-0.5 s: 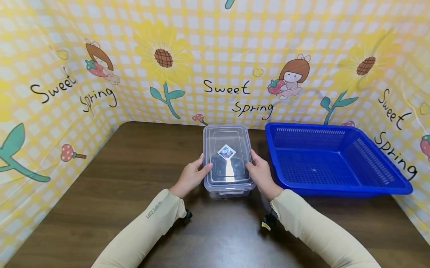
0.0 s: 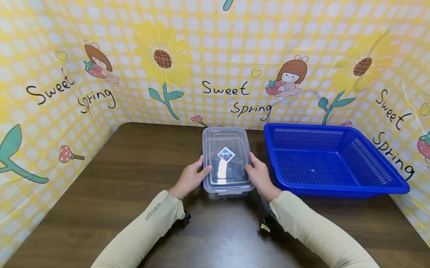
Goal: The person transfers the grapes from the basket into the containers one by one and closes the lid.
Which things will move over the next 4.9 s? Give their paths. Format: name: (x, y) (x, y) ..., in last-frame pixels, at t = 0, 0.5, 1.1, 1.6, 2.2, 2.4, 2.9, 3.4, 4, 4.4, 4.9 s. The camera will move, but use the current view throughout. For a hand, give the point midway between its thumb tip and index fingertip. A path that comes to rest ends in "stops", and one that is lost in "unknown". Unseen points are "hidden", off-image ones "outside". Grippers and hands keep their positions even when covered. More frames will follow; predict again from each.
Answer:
clear plastic lid with diamond label: (226, 157) (226, 158) (226, 161) (225, 161) (226, 162) (222, 161) stops
clear plastic container of grapes: (228, 172) (228, 172) (228, 172) (228, 172) (226, 172) (223, 171) (219, 170) stops
right hand: (241, 158) (239, 158) (238, 160) (238, 161) (238, 161) (235, 162) (231, 161) stops

